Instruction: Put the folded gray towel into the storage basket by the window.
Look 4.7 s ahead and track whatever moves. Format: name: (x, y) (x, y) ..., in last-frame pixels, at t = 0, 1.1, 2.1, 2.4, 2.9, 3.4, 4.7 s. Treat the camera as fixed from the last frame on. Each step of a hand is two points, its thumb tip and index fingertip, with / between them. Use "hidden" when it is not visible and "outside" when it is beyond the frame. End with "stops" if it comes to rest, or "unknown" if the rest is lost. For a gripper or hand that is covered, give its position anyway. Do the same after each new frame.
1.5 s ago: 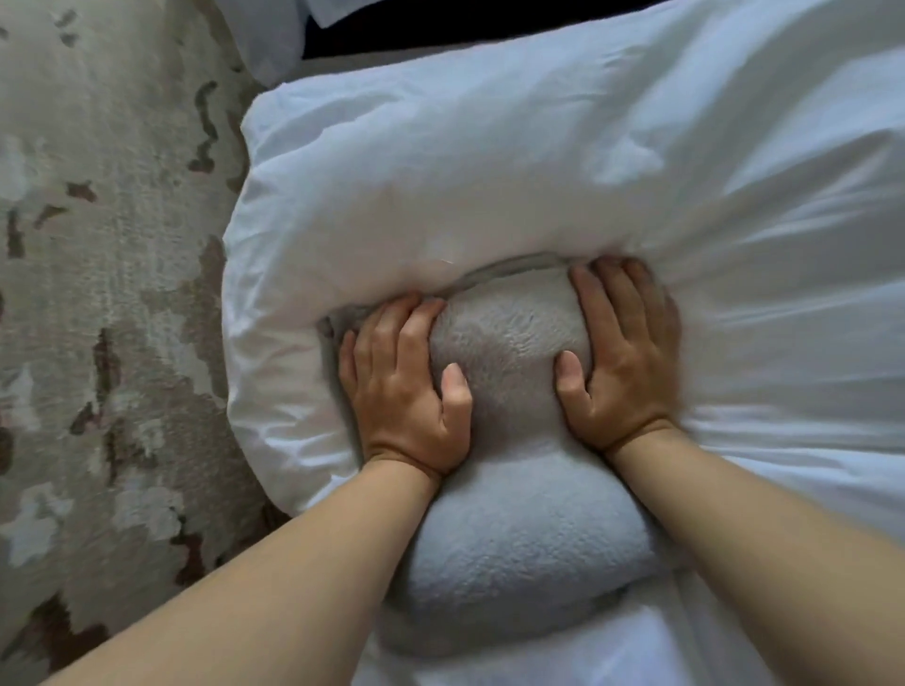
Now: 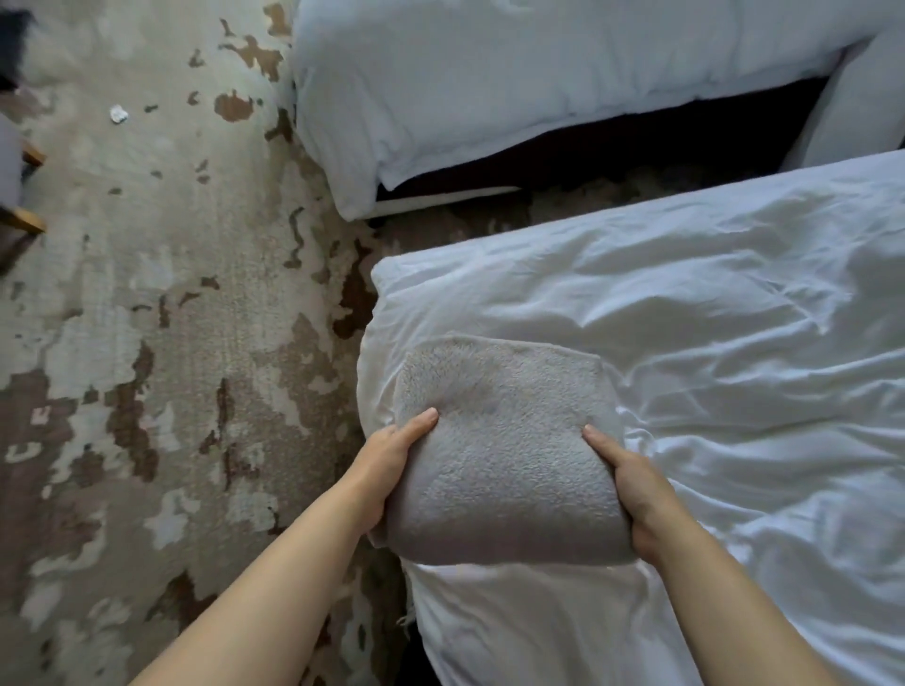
folded light gray towel: (509, 453) outside outside outside outside outside outside
left hand: (442, 409)/(441, 422) outside outside outside outside outside outside
right hand: (576, 429)/(562, 438) outside outside outside outside outside outside

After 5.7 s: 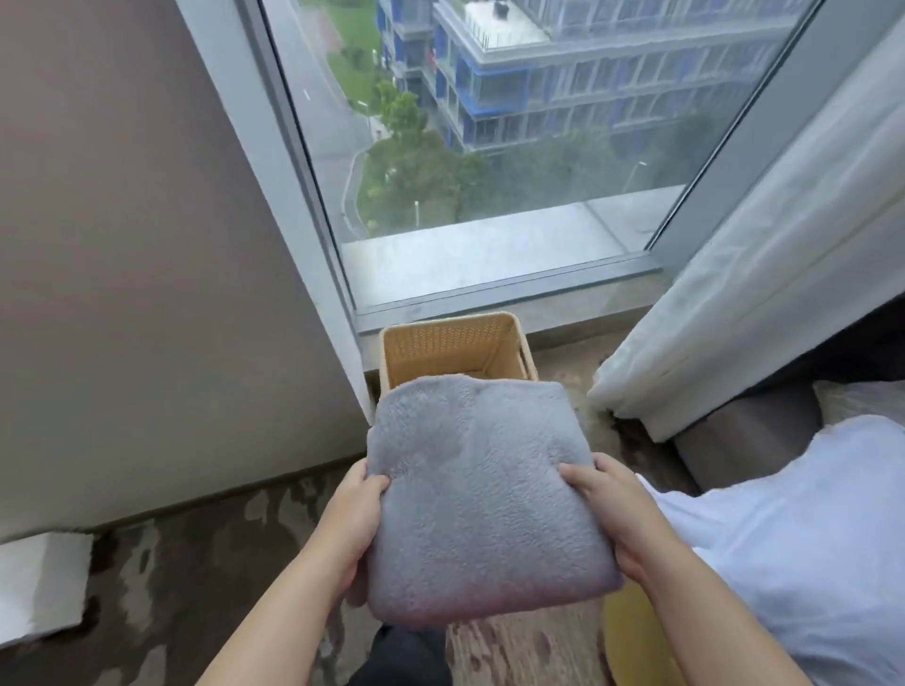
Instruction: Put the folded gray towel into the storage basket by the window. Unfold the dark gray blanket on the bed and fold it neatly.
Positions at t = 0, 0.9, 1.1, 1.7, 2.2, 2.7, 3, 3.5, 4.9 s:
folded light gray towel: (485, 498) (467, 340) (465, 344) (454, 401) (452, 387) (452, 396) (452, 399) (449, 375) hidden
left hand: (389, 473)/(404, 455) (430, 361)/(429, 356) (440, 347)/(438, 354) (420, 394)/(421, 407) (453, 388)/(448, 374) (446, 395)/(438, 379) (445, 397)/(438, 383) (449, 389)/(447, 388) outside
right hand: (554, 471)/(556, 474) (509, 361)/(502, 352) (501, 362)/(494, 353) (484, 405)/(486, 399) (457, 393)/(455, 377) (454, 395)/(453, 376) (455, 397)/(454, 383) (475, 389)/(474, 384) outside

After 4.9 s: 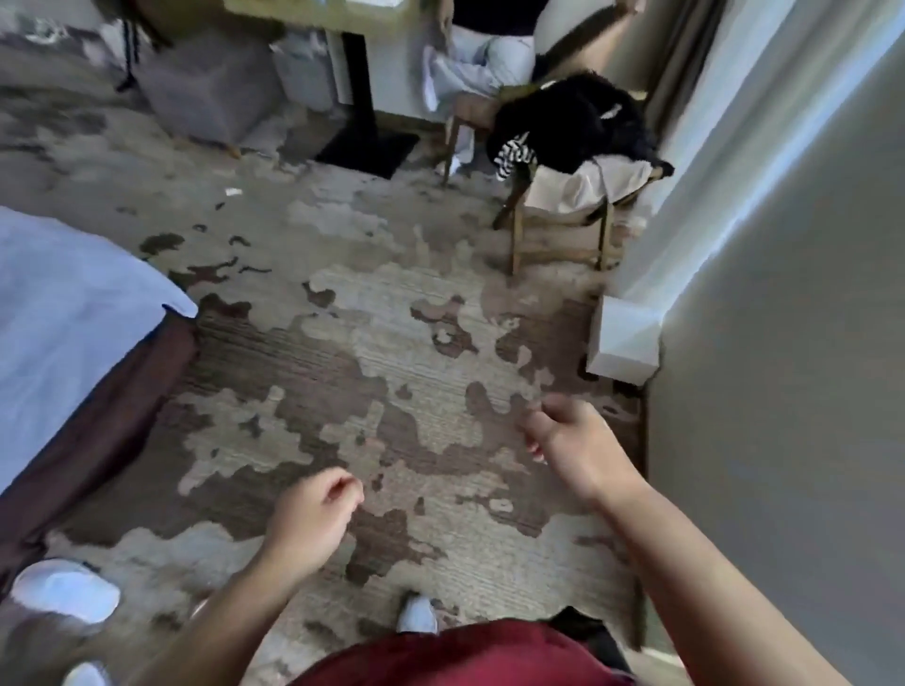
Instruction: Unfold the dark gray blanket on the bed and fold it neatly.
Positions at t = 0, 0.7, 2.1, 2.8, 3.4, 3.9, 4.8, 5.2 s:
left hand: (356, 484)/(368, 495) (236, 171)/(240, 190) outside outside outside outside outside outside
right hand: (523, 419)/(525, 444) (383, 255)/(383, 258) (41, 68)/(40, 62) outside outside outside outside outside

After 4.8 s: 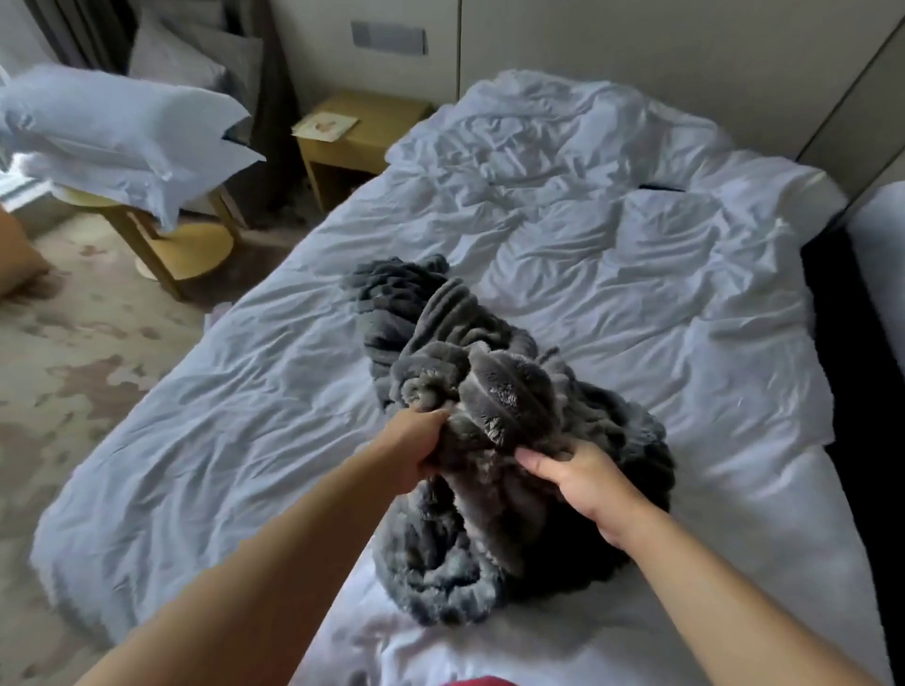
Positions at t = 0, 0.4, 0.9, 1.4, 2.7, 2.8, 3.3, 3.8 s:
dark gray ribbed blanket: (495, 431) (477, 442) (431, 430) (429, 427) (400, 395) (417, 402) (442, 391) (500, 423)
left hand: (461, 408)/(459, 417) (328, 404)/(328, 409) (276, 345)/(307, 295) (283, 462)/(302, 466) (335, 382)/(342, 369) (321, 428)/(329, 411) (347, 386)/(365, 366) (446, 419)/(453, 372)
right hand: (512, 454)/(512, 451) (644, 539)/(666, 542) (370, 385)/(367, 387) (413, 446)/(427, 460) (322, 389)/(328, 353) (383, 456)/(380, 429) (559, 360)/(564, 348) (498, 473)/(531, 456)

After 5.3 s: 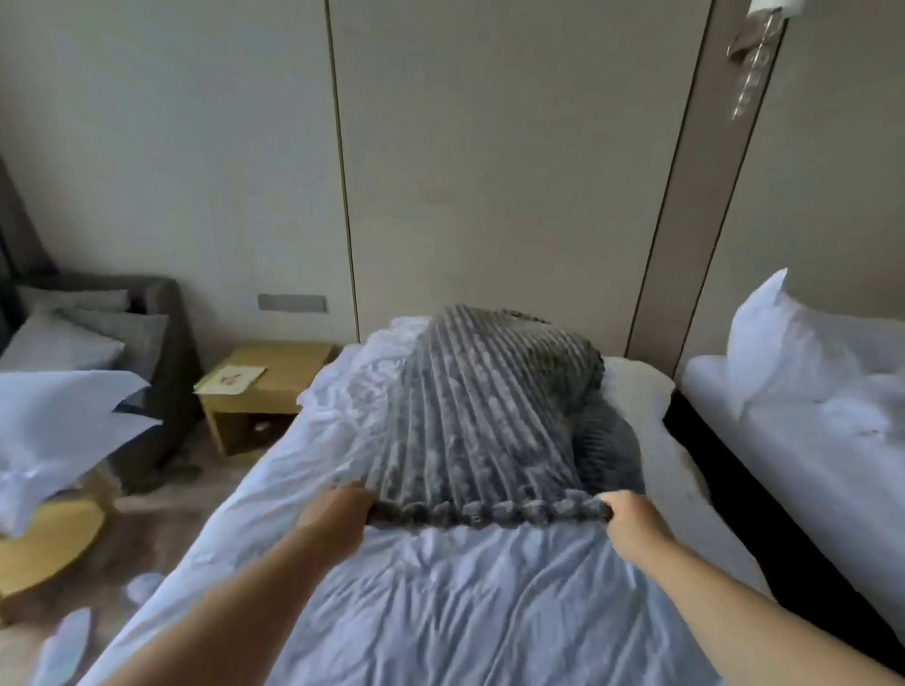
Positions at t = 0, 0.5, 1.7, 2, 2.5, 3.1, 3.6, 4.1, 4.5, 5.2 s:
dark gray ribbed blanket: (502, 417) (528, 533) (546, 597) (568, 604) (560, 586) (583, 606) (553, 617) (521, 646) (519, 646) (516, 626)
left hand: (355, 513)/(367, 507) outside outside outside outside outside outside outside outside/(457, 677) outside
right hand: (616, 519)/(595, 531) outside/(518, 674) outside outside outside outside outside outside outside outside

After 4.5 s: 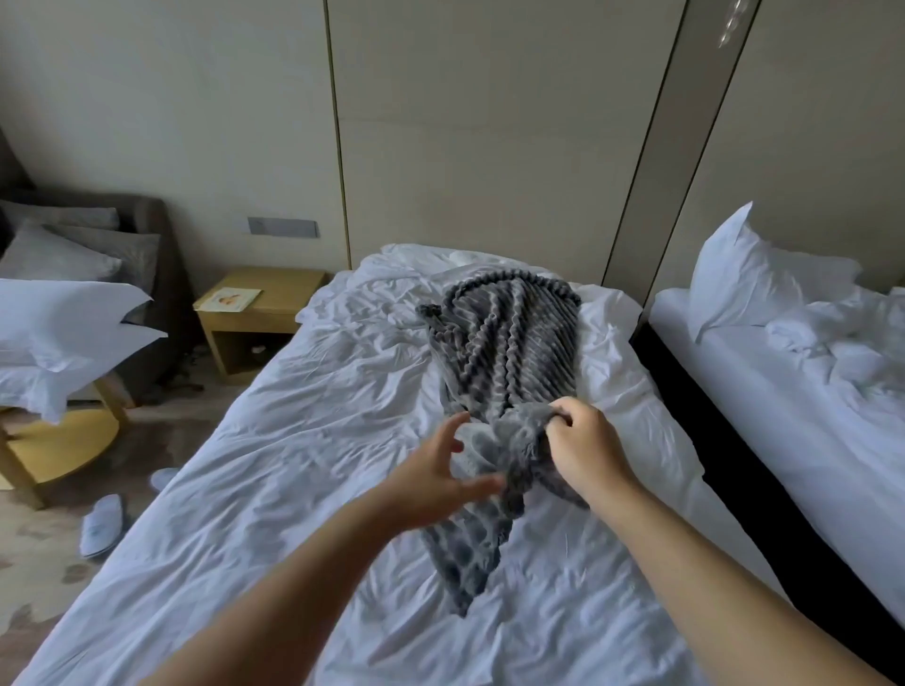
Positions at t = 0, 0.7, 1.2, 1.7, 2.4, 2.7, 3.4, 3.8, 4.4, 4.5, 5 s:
dark gray ribbed blanket: (506, 389) (504, 388) (491, 391) (471, 335) (493, 379) (506, 444) (519, 431) (507, 389) (493, 380) (478, 377) (464, 373)
left hand: (499, 478)/(464, 417) (413, 464)/(420, 468) (313, 482)/(310, 493) (353, 391)/(368, 379) (385, 431)/(397, 420) (390, 532)/(385, 536) (446, 512)/(461, 525) (409, 451)/(436, 427) (452, 410)/(460, 415) (408, 385)/(441, 396) (406, 380)/(423, 383)
right hand: (553, 424)/(533, 420) (593, 480)/(592, 488) (616, 488)/(603, 490) (605, 362)/(585, 345) (587, 460)/(579, 451) (582, 615)/(595, 603) (626, 525)/(636, 548) (527, 423)/(523, 429) (559, 434)/(560, 442) (589, 409)/(585, 417) (494, 461)/(491, 431)

